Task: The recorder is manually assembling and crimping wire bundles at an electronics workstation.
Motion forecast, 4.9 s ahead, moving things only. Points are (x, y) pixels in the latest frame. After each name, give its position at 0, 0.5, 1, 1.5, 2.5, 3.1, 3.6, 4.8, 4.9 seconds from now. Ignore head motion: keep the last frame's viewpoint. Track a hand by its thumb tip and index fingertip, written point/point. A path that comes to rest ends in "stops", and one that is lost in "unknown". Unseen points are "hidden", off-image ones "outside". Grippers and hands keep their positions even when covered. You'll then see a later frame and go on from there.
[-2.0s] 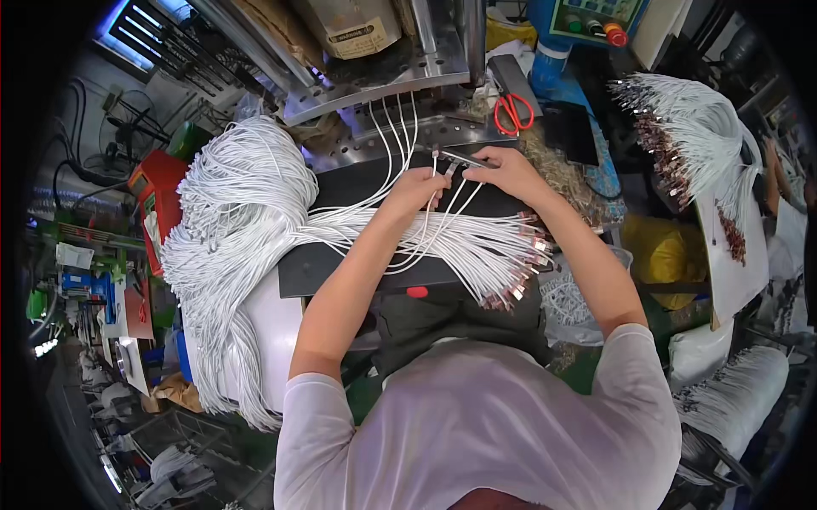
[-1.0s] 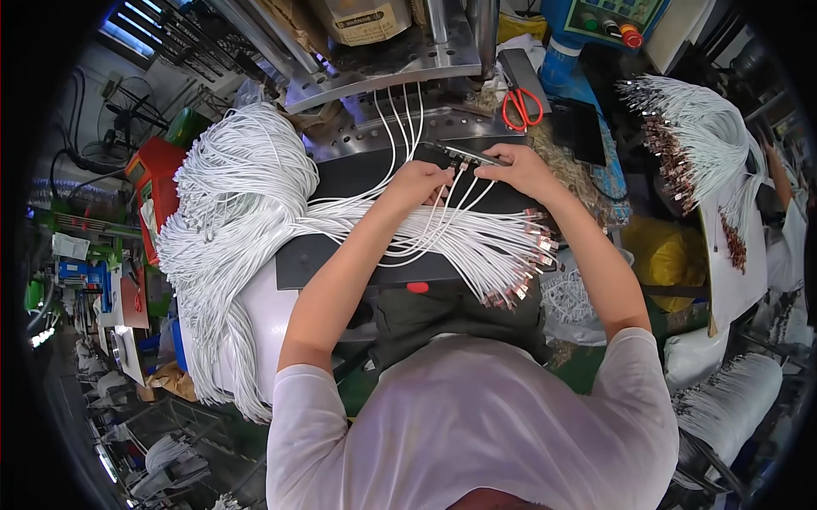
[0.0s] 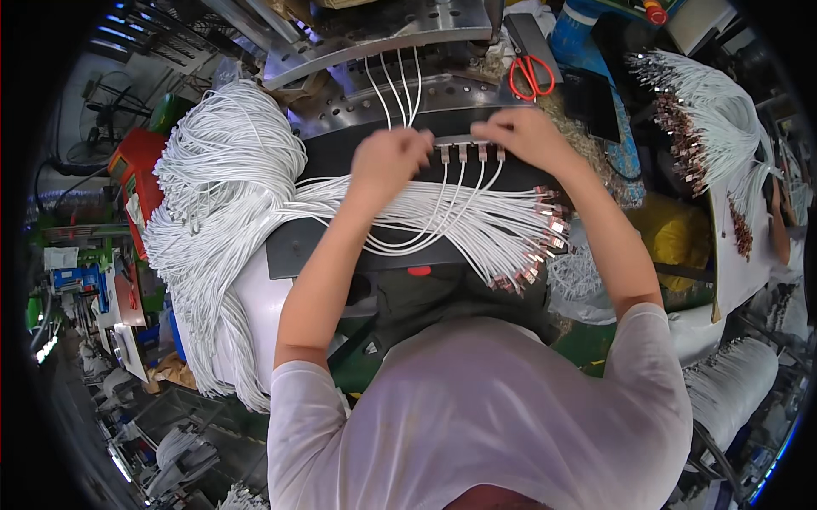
metal connector jig bar: hidden hidden (410, 70) (438, 105) stops
bunch of four white cables: (400, 99) (384, 98) (180, 172) hidden hidden hidden hidden hidden hidden
bunch of four white cables: (461, 193) (462, 187) (462, 187) (465, 174) (395, 135) (401, 114) stops
white plastic molding runner: hidden hidden (399, 83) (437, 120) stops
left hand: (426, 138)/(418, 145) (384, 90)/(398, 100) (181, 158)/(192, 175) (476, 199)/(477, 181) (415, 73)/(408, 67) (392, 71)/(379, 47) (402, 290)/(414, 305) (342, 276)/(359, 276) (366, 282)/(379, 281)
right hand: (482, 143)/(488, 138) (424, 20)/(426, 6) (428, 50)/(430, 40) (509, 135)/(504, 121) (429, 26)/(433, 9) (408, 69)/(411, 43) (636, 182)/(622, 186) (508, 273)/(510, 249) (531, 271)/(527, 268)

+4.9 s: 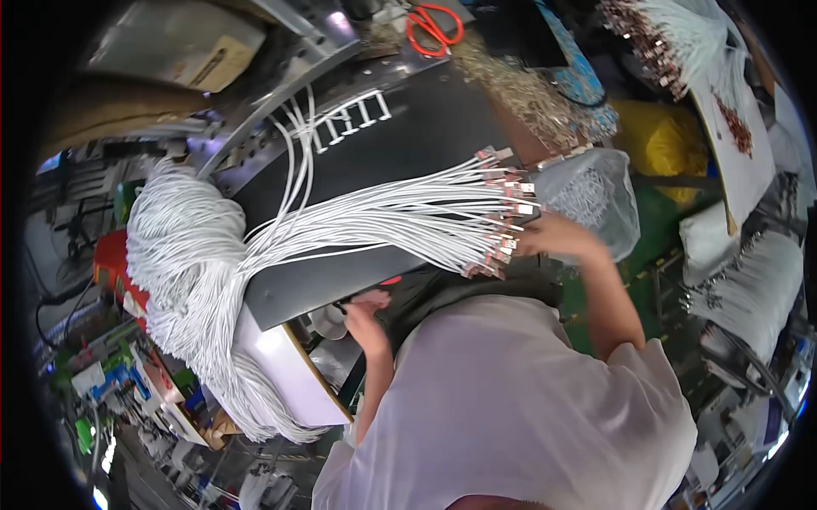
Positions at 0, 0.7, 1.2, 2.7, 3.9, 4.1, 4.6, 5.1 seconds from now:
metal connector jig bar: (340, 101) (340, 101) (340, 101) (340, 101) (350, 101) (377, 98) (375, 105) (380, 111)
bunch of four white cables: hidden hidden hidden hidden (364, 168) (379, 176) (388, 179) (391, 175)
white plastic molding runner: (349, 119) (465, 116) hidden hidden hidden hidden hidden hidden
large bundle of white USB cables: (428, 218) (414, 205) (379, 192) (401, 212) (430, 218) stops
left hand: (349, 301)/(364, 294) (336, 219)/(324, 192) (246, 184)/(253, 195) (331, 171)/(332, 171) (363, 129)/(376, 130) (385, 133)/(389, 136) (398, 132)/(405, 139) (398, 137)/(405, 144)
right hand: (513, 238)/(509, 233) (524, 115)/(509, 115) (597, 204)/(599, 202) (411, 162)/(390, 146) (392, 110)/(369, 91) (406, 107)/(387, 91) (406, 111)/(395, 99) (407, 123)/(399, 110)

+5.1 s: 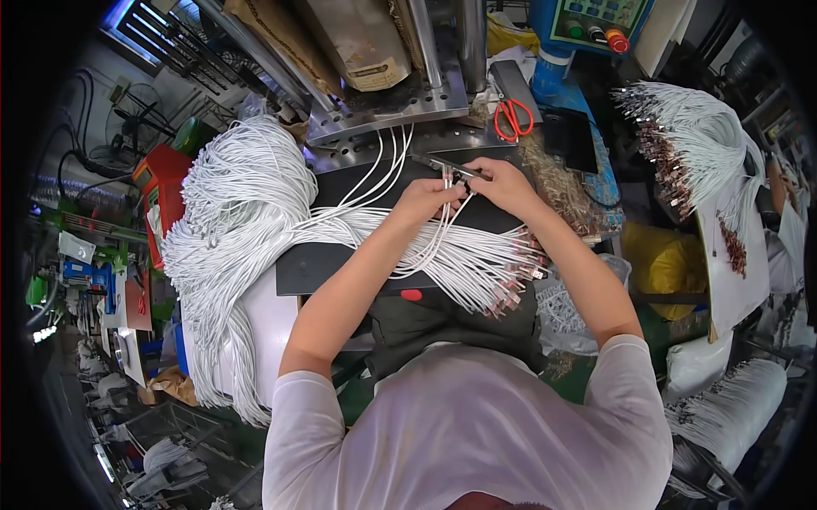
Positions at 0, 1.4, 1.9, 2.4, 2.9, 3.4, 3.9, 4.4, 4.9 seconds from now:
metal connector jig bar: hidden hidden hidden hidden (420, 141) (440, 153) stops
metal connector jig bar: (453, 166) (462, 174) (451, 191) (451, 191) (451, 191) (431, 177) hidden hidden hidden
bunch of four white cables: (392, 157) (392, 157) (392, 157) (377, 144) hidden hidden hidden hidden hidden
bunch of four white cables: (447, 213) (448, 222) (456, 236) (456, 236) (456, 236) (439, 211) (409, 172) (406, 162) (406, 155)
white plastic molding runner: hidden hidden hidden hidden (416, 148) (438, 165) stops
left hand: (461, 189)/(463, 197) (442, 194)/(440, 207) (404, 143)/(397, 141) (387, 140)/(397, 153) (289, 196)/(290, 203) (458, 241)/(450, 233) (420, 123)/(411, 121) (387, 121)/(379, 108) (387, 120)/(377, 119)
right hand: (470, 182)/(466, 171) (474, 193)/(474, 179) (461, 137)/(464, 125) (424, 68)/(428, 64) (438, 134)/(441, 119) (476, 169)/(471, 158) (433, 63)/(432, 55) (396, 123)/(400, 94) (421, 117)/(424, 102)

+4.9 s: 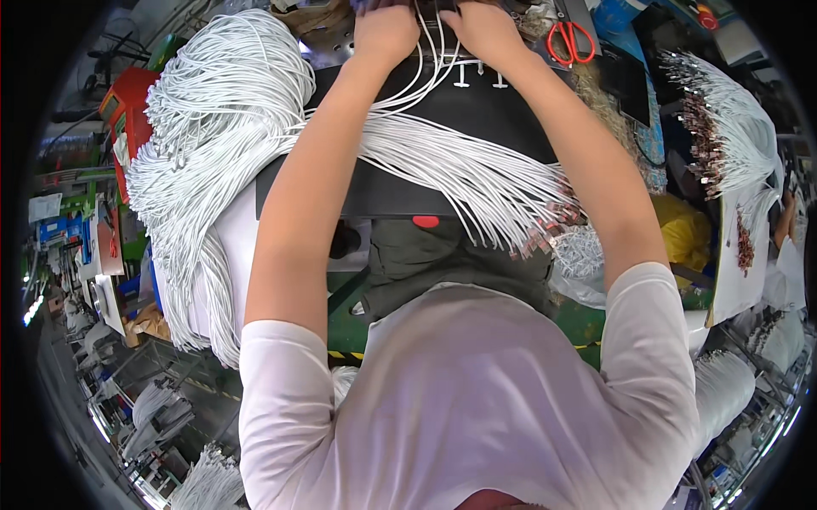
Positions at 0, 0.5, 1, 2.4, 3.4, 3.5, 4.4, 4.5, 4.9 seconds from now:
bunch of four white cables: hidden hidden hidden hidden hidden hidden (466, 191) (465, 161) (457, 106)
white plastic molding runner: (477, 73) (477, 73) (477, 73) (641, 162) hidden hidden hidden hidden hidden
large bundle of white USB cables: (479, 176) (479, 176) (479, 176) (486, 149) (461, 129) (465, 144) (501, 180) stops
left hand: (412, 14)/(399, 12) (338, 224)/(348, 232) (320, 229)/(329, 231) (418, 114)/(416, 87) (390, 107)/(388, 105) (387, 107)/(388, 106) (498, 159)/(515, 184) (486, 153)/(497, 166) (470, 68)/(483, 70)
right hand: (458, 16)/(464, 1) (543, 252)/(547, 240) (528, 260)/(536, 236) (648, 189)/(633, 179) (505, 86)/(506, 45) (475, 106)/(472, 78) (499, 138)/(481, 116) (524, 69)/(522, 54) (515, 103)/(518, 102)

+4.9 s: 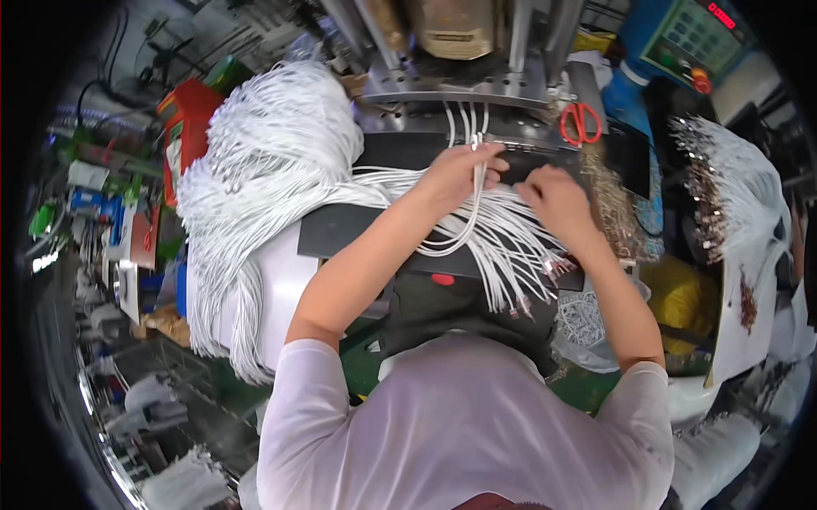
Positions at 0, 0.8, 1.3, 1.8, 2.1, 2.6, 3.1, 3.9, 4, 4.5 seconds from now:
metal connector jig bar: (522, 148) (524, 147) (518, 150) (518, 153) (517, 155) (525, 163) (529, 154) (523, 168) (518, 171) (514, 179)
bunch of four white cables: (467, 122) (467, 122) (467, 122) (467, 122) (467, 122) (467, 122) (467, 122) (467, 122) (467, 122) (452, 112)
bunch of four white cables: (479, 181) (491, 197) (493, 200) (486, 203) (490, 206) (495, 212) (500, 203) (499, 217) (503, 222) (512, 227)
left hand: (491, 148)/(502, 149) (519, 182)/(514, 185) (523, 185)/(519, 188) (513, 174)/(514, 185) (516, 175)/(516, 185) (516, 189)/(503, 197) (498, 175)/(496, 183) (502, 177)/(502, 193) (503, 182)/(497, 198) (461, 110)/(466, 123)
right hand: (527, 181)/(531, 179) (541, 161)/(527, 155) (540, 163)/(526, 157) (532, 174)/(526, 161) (530, 171)/(526, 160) (529, 186)/(531, 172) (536, 176)/(540, 163) (533, 192)/(534, 180) (537, 189)/(539, 181) (492, 49)/(501, 38)

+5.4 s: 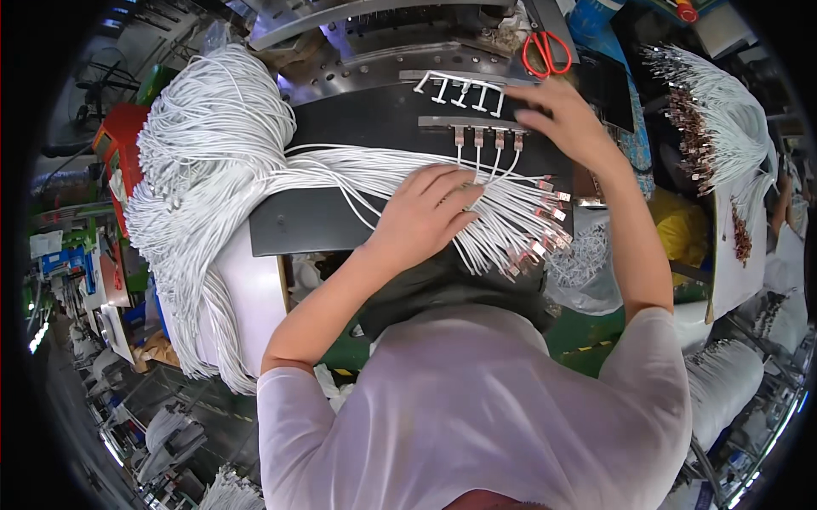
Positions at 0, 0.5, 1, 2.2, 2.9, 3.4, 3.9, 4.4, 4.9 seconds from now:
bunch of four white cables: (484, 173) (415, 93) (409, 100) (384, 131) stops
large bundle of white USB cables: (490, 210) (490, 210) (490, 210) (490, 210) (490, 210) (490, 210) (490, 210) (456, 185) (460, 184)
left hand: (466, 209)/(471, 195) (447, 132)/(426, 135) (423, 32)/(411, 51) (369, 259)/(384, 270) (323, 254)/(330, 249) (326, 254)/(362, 255) (497, 219)/(487, 191) (354, 150)/(348, 135) (465, 158)/(461, 136)
right hand: (524, 112)/(517, 91) (454, 16)/(455, 10) outside (603, 228)/(596, 225) (537, 268)/(539, 251) (549, 259)/(549, 250) (500, 129)/(496, 109) (589, 279)/(592, 279) (515, 157)/(507, 114)

